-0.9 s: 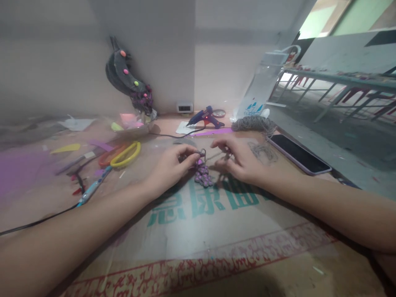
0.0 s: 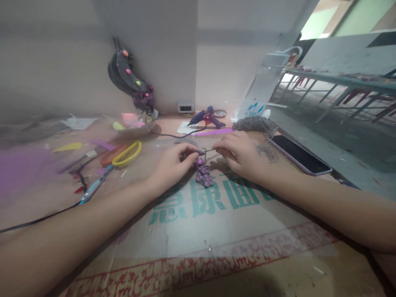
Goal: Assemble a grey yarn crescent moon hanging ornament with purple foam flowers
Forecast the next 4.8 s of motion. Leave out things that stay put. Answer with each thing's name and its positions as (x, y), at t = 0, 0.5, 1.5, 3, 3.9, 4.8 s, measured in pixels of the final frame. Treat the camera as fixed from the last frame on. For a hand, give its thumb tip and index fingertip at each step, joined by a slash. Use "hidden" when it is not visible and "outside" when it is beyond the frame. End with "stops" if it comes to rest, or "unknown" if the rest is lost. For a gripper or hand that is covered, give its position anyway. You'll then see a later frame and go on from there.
right hand: (220, 149)/(214, 151) (219, 150)/(213, 154) (215, 151)/(213, 146) (212, 155)/(207, 152) stops

